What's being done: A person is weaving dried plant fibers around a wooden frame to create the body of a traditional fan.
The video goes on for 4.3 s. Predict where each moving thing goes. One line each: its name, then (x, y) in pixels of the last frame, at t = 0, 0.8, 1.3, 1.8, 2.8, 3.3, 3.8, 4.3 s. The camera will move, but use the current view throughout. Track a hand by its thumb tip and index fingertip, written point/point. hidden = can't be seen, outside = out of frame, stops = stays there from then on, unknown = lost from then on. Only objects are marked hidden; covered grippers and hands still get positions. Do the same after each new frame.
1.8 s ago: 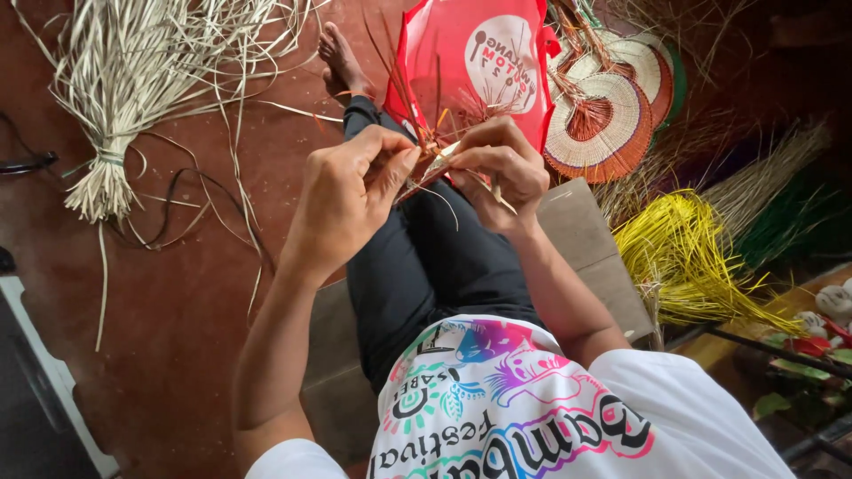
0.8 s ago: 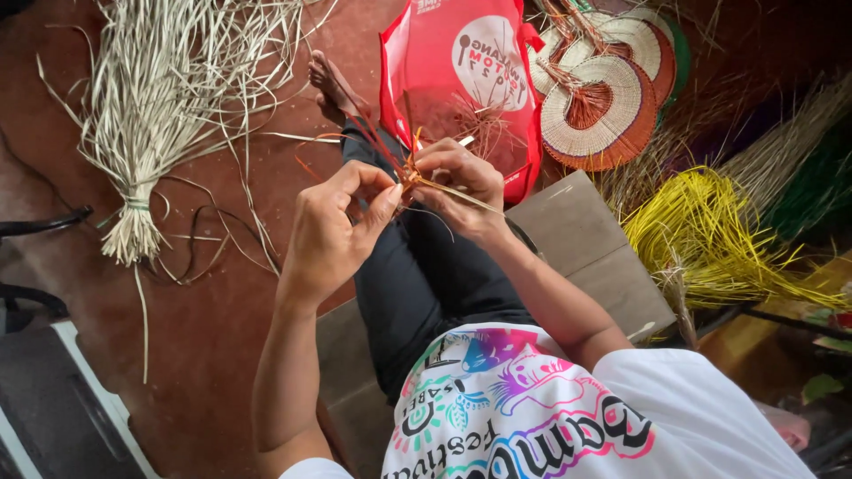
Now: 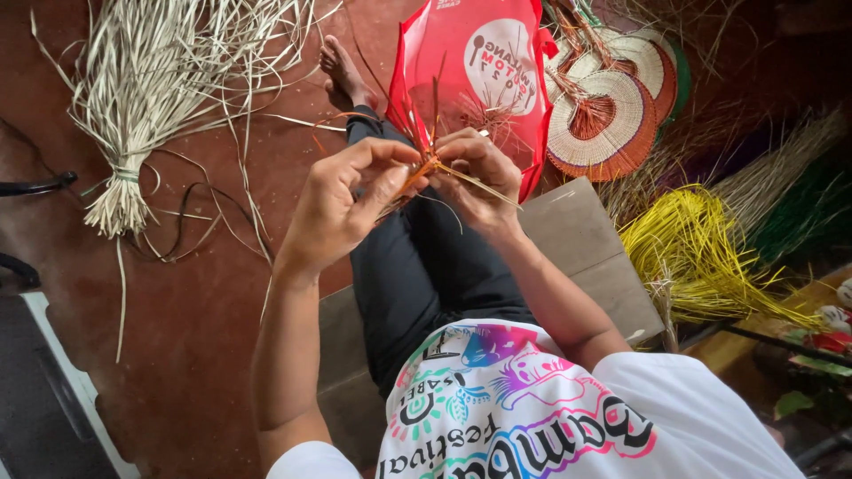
thin bamboo weaving pick: (477, 185) (492, 174) (491, 173) (484, 173) (467, 174) (466, 180) (464, 190) (469, 219)
left hand: (409, 171)/(422, 161) (411, 166)/(420, 162) (374, 154)/(407, 163) (411, 213)/(414, 204) (425, 137)/(408, 129) (406, 174)/(399, 170) (410, 182)/(409, 186) (420, 201)/(419, 205)
right hand: (427, 173)/(436, 157) (440, 161)/(454, 139) (438, 162)/(450, 143) (433, 163)/(442, 144) (429, 172)/(445, 133) (423, 176)/(434, 148) (421, 173)/(430, 151) (424, 182)/(428, 171)

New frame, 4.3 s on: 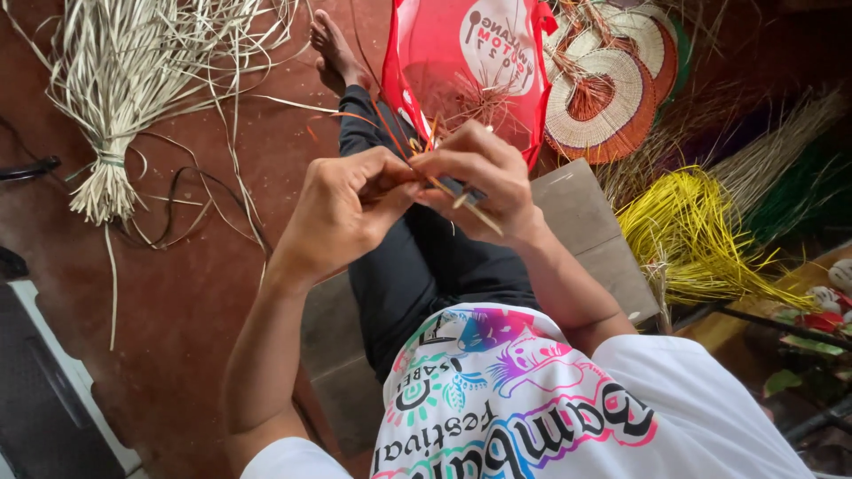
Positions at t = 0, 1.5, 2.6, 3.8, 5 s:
woven fan with orange-wrapped handle: (415, 157) (421, 175) (400, 181) (382, 196) (387, 189)
thin bamboo weaving pick: (469, 206) (485, 204) (442, 257) (446, 235) hidden
left hand: (417, 188)/(417, 192) (425, 196)/(417, 209) (397, 194)/(391, 210) (401, 222)/(388, 239) (400, 207)/(405, 216)
right hand: (422, 168)/(426, 156) (444, 185)/(435, 186) (407, 231)/(404, 237) (409, 222)/(410, 219) (446, 169)/(436, 154)

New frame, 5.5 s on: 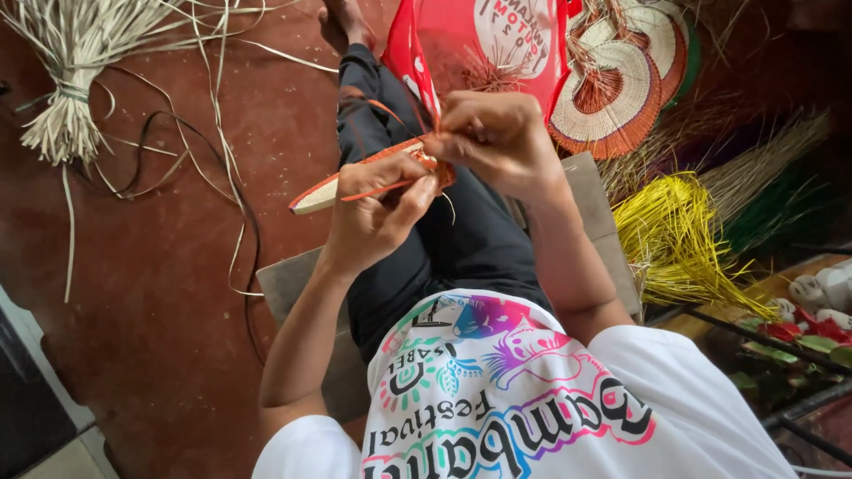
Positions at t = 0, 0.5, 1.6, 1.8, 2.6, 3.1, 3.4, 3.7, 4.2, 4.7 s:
woven fan with orange-wrapped handle: (399, 157) (420, 143) (449, 197) (453, 200) (451, 217) (448, 219) (448, 221) (439, 207) stops
curved knife with wooden handle: hidden hidden hidden hidden (518, 213) (562, 196) (534, 136) (522, 152) (522, 105) (496, 74)
left hand: (436, 176)/(439, 197) (415, 151)/(422, 159) (453, 104)/(440, 83) (464, 112)/(450, 93) (450, 109)/(468, 104) (448, 103)/(458, 92) (453, 122)/(446, 117) (421, 117)/(421, 117) (446, 40)/(430, 53) (441, 51)/(427, 66)
right hand: (424, 146)/(438, 153) (415, 174)/(415, 130) (484, 118)/(482, 106) (520, 184)/(532, 182) (524, 237)/(537, 227) (546, 175)/(542, 184) (518, 138)/(505, 165) (500, 149)/(522, 170) (439, 107)/(474, 110) (441, 70)/(472, 87)

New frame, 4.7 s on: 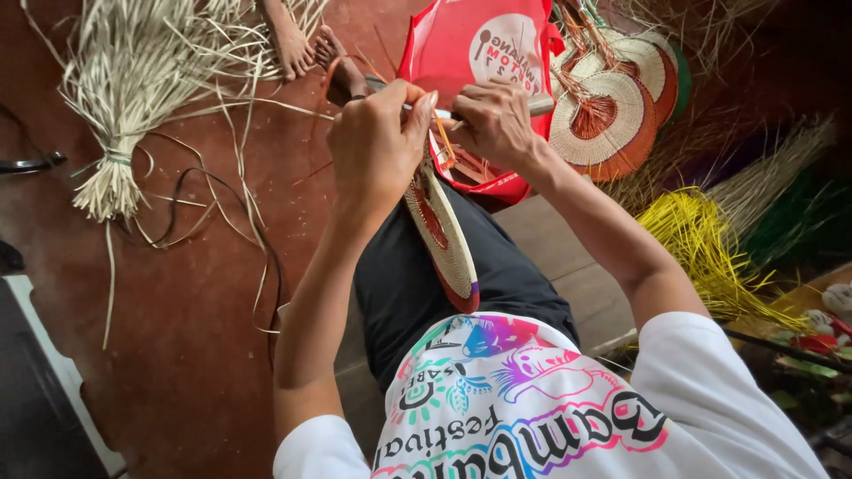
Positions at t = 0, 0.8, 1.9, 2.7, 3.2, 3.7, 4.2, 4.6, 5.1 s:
woven fan with orange-wrapped handle: (439, 229) (415, 190) (415, 190) (436, 229) (443, 245) (439, 241) (429, 231) (417, 230) (418, 229)
curved knife with wooden handle: (486, 112) (495, 113) (560, 245) hidden hidden hidden hidden hidden hidden
left hand: (427, 98)/(416, 112) (527, 181)/(513, 188) (345, 118)/(328, 77) (394, 109)/(390, 110) (440, 164)/(441, 158) (429, 143)/(424, 113) (399, 140)/(405, 130) (365, 145)/(372, 135) (365, 147)/(370, 137)
right hand: (435, 112)/(466, 125) (419, 150)/(461, 139) (553, 242)/(560, 227) (493, 122)/(460, 150) (415, 129)/(413, 147) (424, 151)/(426, 173) (422, 155)/(415, 164) (450, 155)/(416, 155) (443, 157)/(421, 152)

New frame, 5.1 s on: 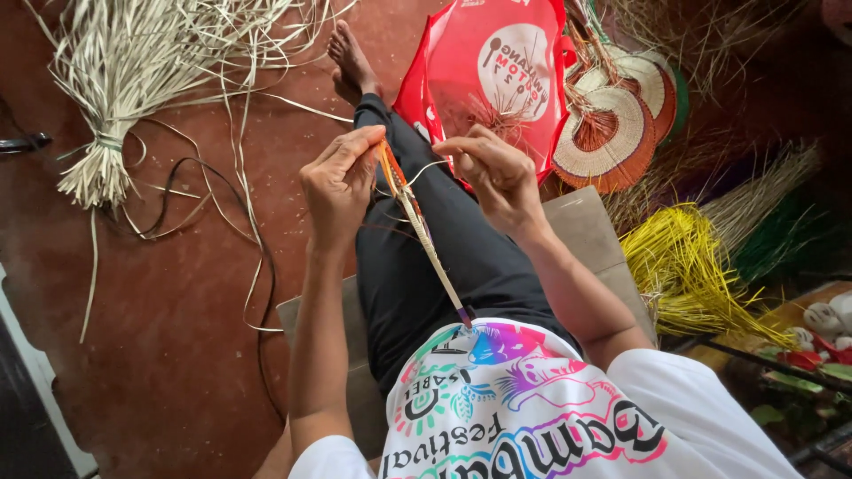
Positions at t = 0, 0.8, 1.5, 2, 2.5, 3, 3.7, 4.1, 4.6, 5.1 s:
left hand: (379, 143)/(384, 133) (374, 139)/(383, 132) (385, 138)/(389, 136) (383, 138)/(394, 138) (382, 140)/(393, 138) (391, 149)/(391, 148) (386, 147)/(380, 144) (371, 135)/(365, 135) (377, 138)/(368, 141) (388, 149)/(383, 142)
right hand: (460, 158)/(437, 151) (424, 160)/(412, 149) (413, 167)/(398, 147) (414, 166)/(399, 147) (405, 160)/(397, 149) (403, 160)/(399, 148) (405, 161)/(398, 151) (407, 157)/(398, 152) (408, 159)/(401, 153) (402, 173)/(401, 156)

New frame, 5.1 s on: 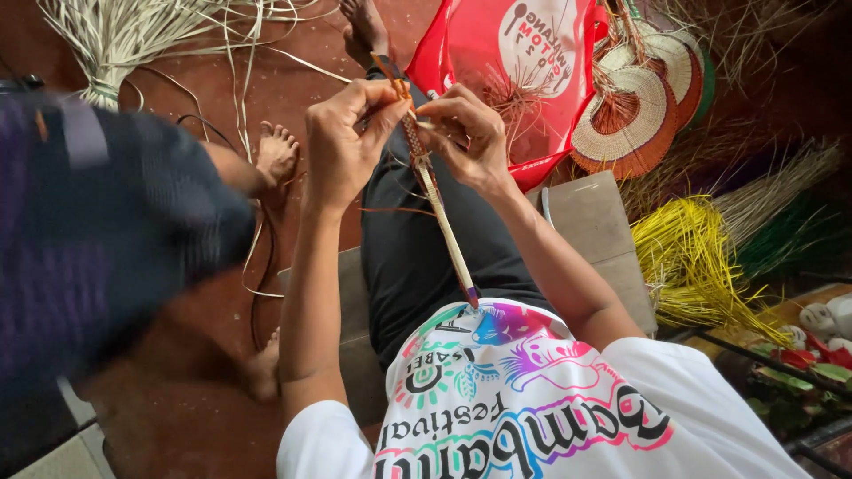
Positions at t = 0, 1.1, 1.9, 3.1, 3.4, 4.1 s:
left hand: (406, 107)/(402, 99) (402, 125)/(403, 93) (403, 108)/(400, 95) (379, 108)/(383, 108) (407, 105)/(398, 105) (394, 104)/(381, 101)
right hand: (417, 136)/(418, 117) (439, 178)/(449, 179) (424, 139)/(413, 118) (402, 128)/(398, 119) (415, 122)/(412, 110) (407, 121)/(407, 113)

